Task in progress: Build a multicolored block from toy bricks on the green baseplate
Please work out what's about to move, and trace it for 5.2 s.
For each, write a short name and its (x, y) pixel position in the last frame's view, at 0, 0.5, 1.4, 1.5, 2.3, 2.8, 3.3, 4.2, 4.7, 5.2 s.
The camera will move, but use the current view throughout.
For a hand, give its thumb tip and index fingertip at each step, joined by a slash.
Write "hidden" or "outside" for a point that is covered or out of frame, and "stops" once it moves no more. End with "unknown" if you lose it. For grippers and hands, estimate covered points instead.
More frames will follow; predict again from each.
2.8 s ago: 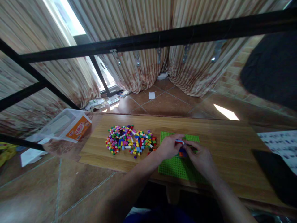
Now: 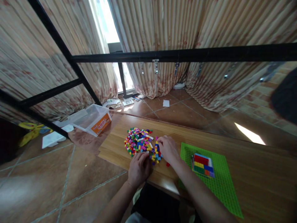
small pink brick: hidden hidden (177, 156) (179, 160) (193, 165) hidden hidden hidden hidden hidden
short wide white brick: hidden hidden hidden hidden hidden hidden hidden hidden (195, 162) (210, 161)
left hand: (148, 160)/(151, 156) (148, 160)/(151, 155) (149, 158)/(150, 154) (149, 158)/(150, 154) (148, 159)/(150, 155) (154, 166)/(152, 158) (154, 166)/(152, 159) (153, 165)/(152, 158) (152, 163)/(152, 156) (177, 155)/(178, 149)
right hand: (159, 141)/(156, 143) (158, 138)/(158, 138) (169, 156)/(166, 154) (177, 161)/(176, 161) (195, 167)/(193, 161) (165, 158)/(163, 157) (153, 146)/(149, 144) (152, 145)/(153, 144) (195, 165)/(192, 157) (212, 164)/(210, 150)

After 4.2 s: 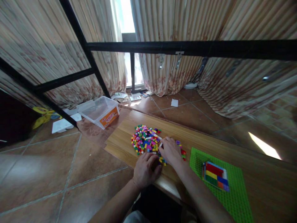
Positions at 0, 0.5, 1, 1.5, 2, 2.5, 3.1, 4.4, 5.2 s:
short wide white brick: hidden (210, 172) (226, 172) (224, 173) (222, 173) (226, 174) stops
long thin white brick: (157, 136) (157, 136) (157, 136) (157, 136) (157, 136) (157, 136) (157, 136) (160, 136) (205, 196)
left hand: (160, 166)/(160, 160) (159, 164)/(160, 158) (191, 161)/(192, 155) (226, 170)/(228, 168) (224, 171)/(223, 165) (211, 167)/(211, 163) (152, 176)/(155, 174) (151, 158)/(155, 156) (202, 193)/(202, 187)
right hand: (161, 146)/(161, 144) (210, 176)/(207, 166) (229, 176)/(227, 161) (227, 177)/(223, 158) (228, 178)/(226, 161) (245, 207)/(238, 193) (196, 198)/(192, 189) (164, 139)/(160, 138) (212, 207)/(204, 195)

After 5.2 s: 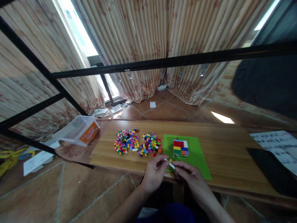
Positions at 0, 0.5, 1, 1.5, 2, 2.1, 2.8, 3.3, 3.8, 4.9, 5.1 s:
long thin white brick: (170, 164) (170, 162) (156, 162) (151, 160) (175, 146) (178, 144) stops
left hand: (169, 163)/(170, 159) (168, 161)/(168, 160) (154, 162)/(155, 160) (149, 161)/(149, 160) (172, 148)/(174, 148) (174, 146)/(176, 146) (175, 144)/(177, 143) (176, 144)/(178, 143) (175, 142)/(176, 140) (151, 149)/(153, 147) (146, 159)/(148, 155)
right hand: (175, 168)/(172, 164) (185, 167)/(182, 164) (170, 163)/(169, 165) (159, 157)/(157, 156) (190, 151)/(189, 150) (193, 149)/(191, 148) (187, 143)/(186, 142) (184, 142)/(185, 141) (183, 142)/(185, 141) (201, 150)/(200, 149) (201, 159)/(201, 158)

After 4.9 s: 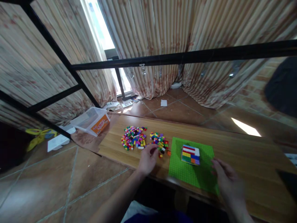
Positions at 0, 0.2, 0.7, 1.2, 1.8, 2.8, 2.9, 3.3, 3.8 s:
medium thin white brick: (141, 147) (141, 147) (141, 147) (141, 147) (142, 148) (177, 166) (181, 165) (191, 152) (191, 152)
left hand: (157, 150)/(159, 148) (151, 158)/(153, 155) (147, 157)/(150, 155) (133, 145)/(135, 142) (140, 149)/(144, 149) (177, 167)/(180, 169) (179, 165)/(182, 166) (184, 151)/(188, 151) (184, 149)/(185, 144)
right hand: (214, 161)/(212, 160) (214, 171)/(212, 169) (182, 180)/(182, 176) (156, 168)/(154, 164) (151, 167)/(147, 159) (180, 169)/(177, 165) (184, 169)/(181, 165) (196, 155)/(193, 152) (197, 154)/(196, 150)

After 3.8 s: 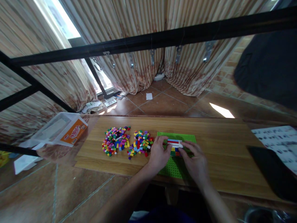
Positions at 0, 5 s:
left hand: (169, 145)/(169, 139) (135, 148)/(131, 139)

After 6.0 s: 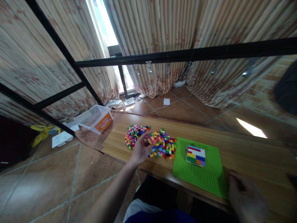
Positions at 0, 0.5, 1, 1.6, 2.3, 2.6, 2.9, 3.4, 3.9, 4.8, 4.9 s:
pink, yellow and green brick cluster: (152, 140) (171, 164) (158, 162) (162, 171) (168, 174) (165, 176) (169, 178) stops
left hand: (154, 145)/(152, 133) (175, 175)/(176, 157) (159, 165)/(160, 166) (163, 170)/(163, 173) (169, 173)/(170, 176) (168, 175)/(166, 180) (172, 178)/(171, 182) (171, 181)/(169, 185) (171, 184)/(170, 181) (168, 181)/(167, 175) (169, 181)/(168, 176)
right hand: (232, 178)/(232, 174) (172, 169)/(171, 166) (158, 171)/(158, 175) (164, 177)/(166, 186) (168, 173)/(169, 180) (170, 180)/(172, 189) (175, 176)/(172, 178) (174, 177)/(175, 185) (167, 180)/(167, 186) (169, 183)/(167, 180) (169, 181)/(167, 180)

